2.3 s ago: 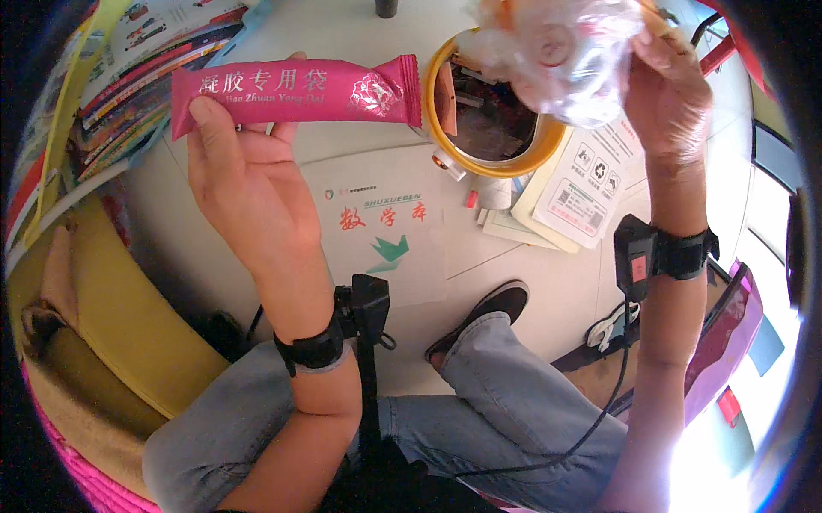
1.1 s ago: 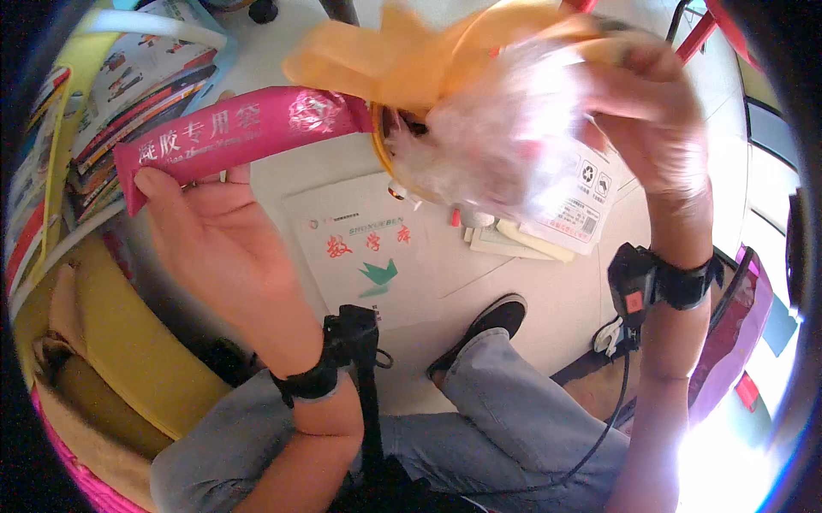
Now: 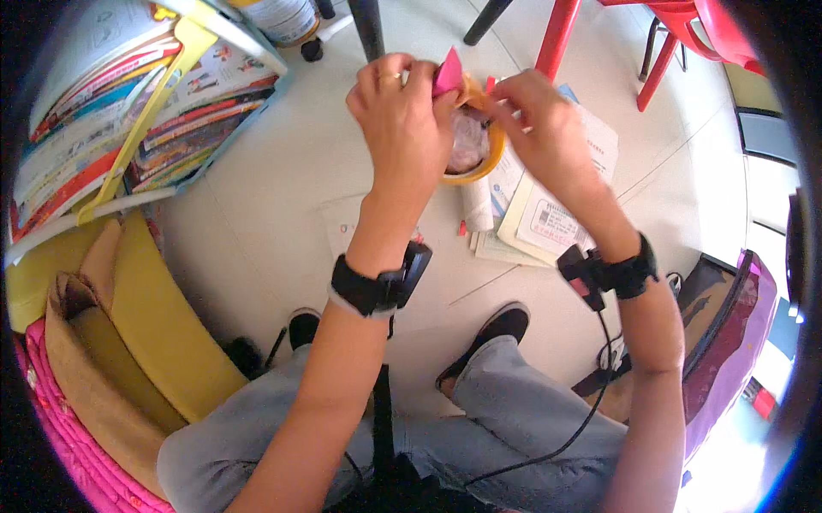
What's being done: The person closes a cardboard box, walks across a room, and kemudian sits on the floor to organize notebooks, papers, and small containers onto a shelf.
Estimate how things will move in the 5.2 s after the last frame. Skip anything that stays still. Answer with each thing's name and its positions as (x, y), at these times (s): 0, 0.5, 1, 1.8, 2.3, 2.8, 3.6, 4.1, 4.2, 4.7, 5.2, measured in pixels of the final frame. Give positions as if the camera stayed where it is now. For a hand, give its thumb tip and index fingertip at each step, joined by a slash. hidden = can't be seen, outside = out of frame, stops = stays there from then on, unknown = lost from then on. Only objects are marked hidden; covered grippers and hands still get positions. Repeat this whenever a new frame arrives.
pink gel sachet: (448, 74) (422, 83) (422, 83) (422, 83) (422, 83) hidden hidden hidden hidden hidden hidden
open tin can with yellow rim: (465, 139) (465, 139) (431, 126) (440, 127) (430, 68) outside stops
white roll with cardboard core: (478, 205) (468, 195) (462, 149) (476, 157) (476, 157) hidden hidden hidden hidden hidden hidden
left hand: (451, 92)/(438, 73) (433, 142)/(392, 101) (430, 143)/(411, 101) (432, 164)/(408, 138) (425, 117)/(407, 92) (354, 144)/(354, 128) (255, 146)/(260, 131) (261, 145)/(267, 129) (264, 145)/(269, 129) (269, 98)/(280, 77) (287, 20)/(288, 17)
right hand: (498, 115)/(508, 111) (469, 219)/(491, 192) (513, 172)/(492, 116) (512, 180)/(503, 146) (497, 56)/(467, 67) outside unknown

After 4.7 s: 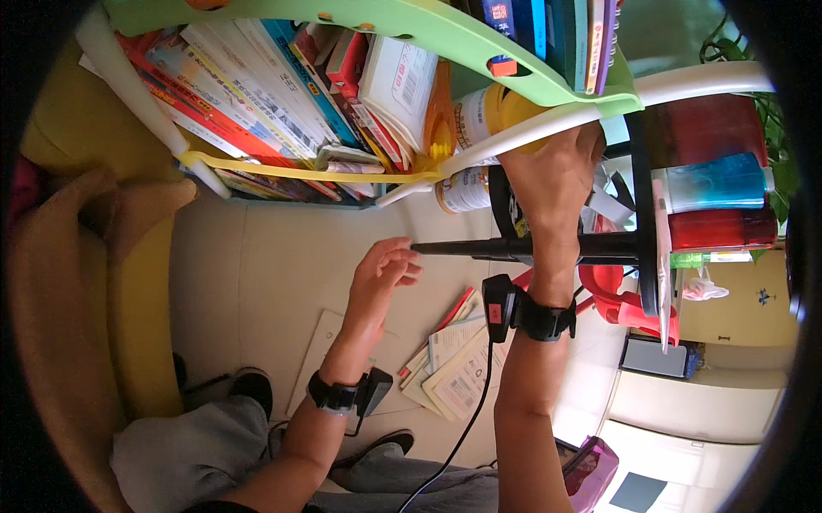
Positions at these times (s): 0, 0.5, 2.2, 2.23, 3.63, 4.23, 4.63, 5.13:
tin can with yellow hinged lid: (498, 118) (506, 137) (413, 304) (409, 308) (425, 299) (432, 306) (438, 309) (441, 308)
left hand: (409, 257)/(413, 240) (442, 206)/(427, 181) (398, 318)/(400, 321) (394, 320)/(395, 323) (399, 329)/(399, 309) (411, 327)/(402, 310) (436, 325)/(420, 310) (434, 322)/(419, 295)
right hand: (513, 135)/(567, 101) (514, 158)/(565, 112) (427, 334)/(435, 302) (424, 339)/(432, 310) (460, 319)/(461, 312) (444, 328)/(455, 320) stops

